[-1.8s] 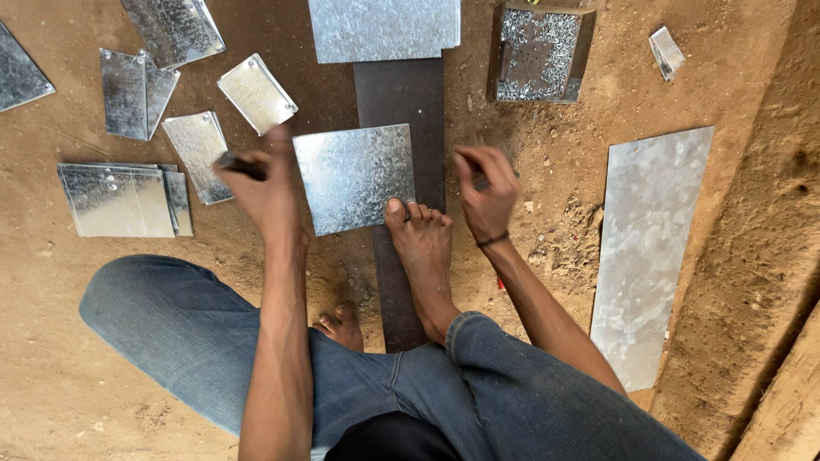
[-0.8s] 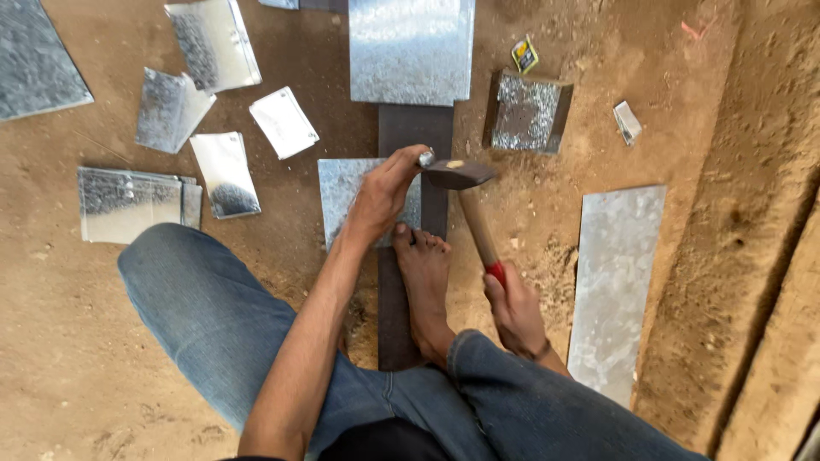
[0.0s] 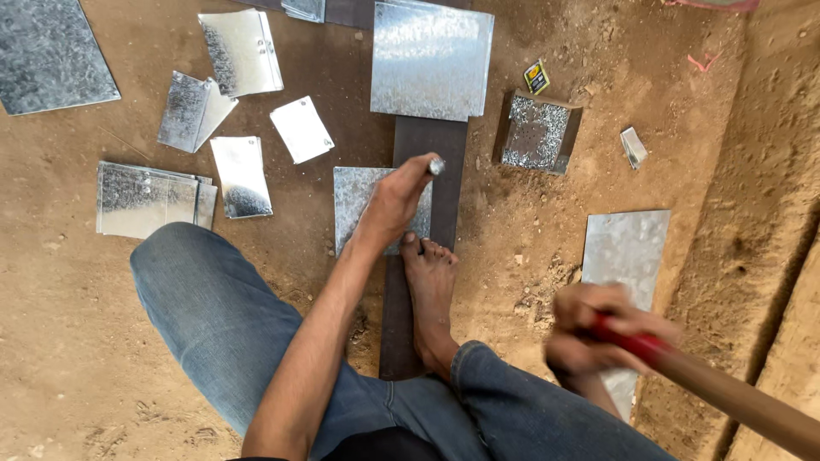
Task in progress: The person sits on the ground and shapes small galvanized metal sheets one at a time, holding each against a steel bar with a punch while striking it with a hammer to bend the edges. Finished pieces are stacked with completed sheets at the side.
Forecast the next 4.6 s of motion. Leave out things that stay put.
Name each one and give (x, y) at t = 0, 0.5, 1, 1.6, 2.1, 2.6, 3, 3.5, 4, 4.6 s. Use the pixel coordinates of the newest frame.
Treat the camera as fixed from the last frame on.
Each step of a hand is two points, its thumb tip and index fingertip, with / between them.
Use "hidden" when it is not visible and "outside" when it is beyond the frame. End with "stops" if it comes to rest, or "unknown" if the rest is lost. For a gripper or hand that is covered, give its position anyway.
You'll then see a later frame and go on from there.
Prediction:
hammer with red-tipped wooden handle: (724, 391) (663, 362) (693, 332) (501, 233) (501, 263) (536, 248) stops
steel punch: (434, 168) (381, 138) (432, 165) (318, 166) (315, 236) (302, 179) (317, 169) (346, 157) (448, 176) (323, 168)
square galvanized metal sheet: (378, 210) (378, 210) (378, 210) (378, 210) (381, 209) (375, 176) (367, 223) (380, 218) (347, 254) (371, 223)
tiny metal rivet: hidden hidden hidden hidden hidden hidden hidden (507, 157) (509, 158) (450, 192)
left hand: (427, 176)/(435, 156) (394, 150)/(397, 134) (427, 177)/(432, 155) (329, 155)/(327, 155) (355, 228)/(323, 231) (353, 158)/(320, 166) (372, 192)/(334, 170) (391, 183)/(359, 168) (416, 206)/(426, 167) (380, 194)/(335, 170)
right hand: (601, 333)/(609, 301) (573, 306)/(551, 284) (584, 316)/(565, 293) (507, 265)/(513, 254) (514, 282)/(514, 289) (510, 146)/(516, 144) (508, 151)/(514, 150) (506, 158)/(510, 157) (509, 156)/(513, 155) (458, 187)/(461, 186)

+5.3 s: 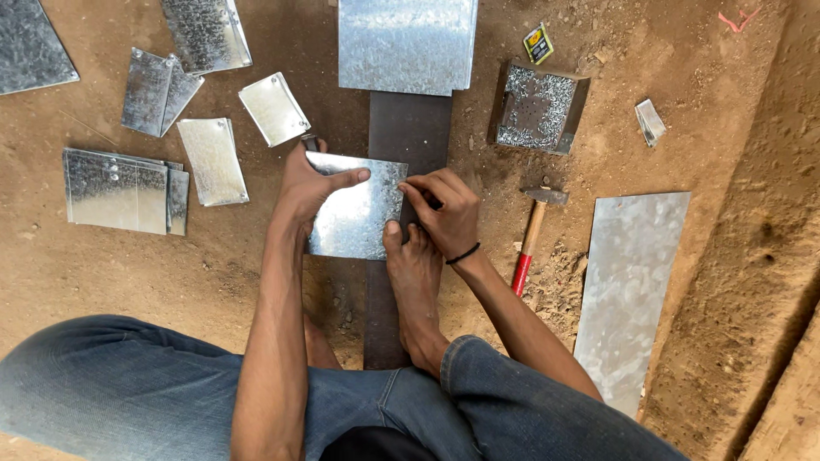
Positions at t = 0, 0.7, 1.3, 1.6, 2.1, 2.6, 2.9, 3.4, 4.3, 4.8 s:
hammer with red-tipped wooden handle: (533, 232) (533, 232) (561, 218) (532, 237) outside (776, 302) (486, 200) (485, 198) (474, 205) (716, 397)
steel punch: (310, 143) (235, 132) (399, 154) (416, 168) (413, 161) (414, 164) (411, 164) stops
left hand: (367, 177)/(329, 146) (272, 123)/(269, 125) (400, 165)/(404, 145) (405, 176)/(413, 154) (406, 171)/(411, 149) (401, 170)/(409, 148) (404, 173)/(409, 150) (403, 173)/(409, 150) (404, 171)/(412, 148) (406, 175)/(409, 154)
right hand: (405, 187)/(408, 182) (482, 206)/(496, 204) (553, 285)/(539, 283) (529, 296)/(520, 300) (692, 384)/(680, 334) (650, 302)/(622, 293) (506, 258)/(507, 261) (512, 261)/(515, 257) (500, 257)/(506, 252) (606, 368)/(593, 305)

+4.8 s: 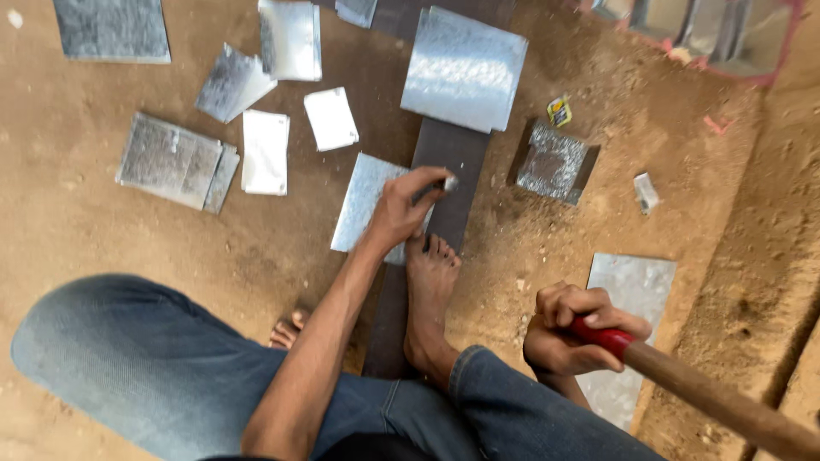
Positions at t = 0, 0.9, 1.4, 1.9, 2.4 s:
hammer with red-tipped wooden handle: (711, 397) (461, 234) (734, 376) stops
steel punch: (445, 186) (400, 144) (445, 177) (441, 174) (353, 147)
left hand: (441, 192)/(449, 173) (408, 154)/(408, 134) (440, 188)/(446, 169) (439, 186)/(443, 167) (366, 144)/(366, 139)
right hand: (617, 363)/(605, 313) (481, 269)/(492, 277) (604, 333)/(580, 303) (604, 333)/(581, 310) (619, 328)/(593, 302)

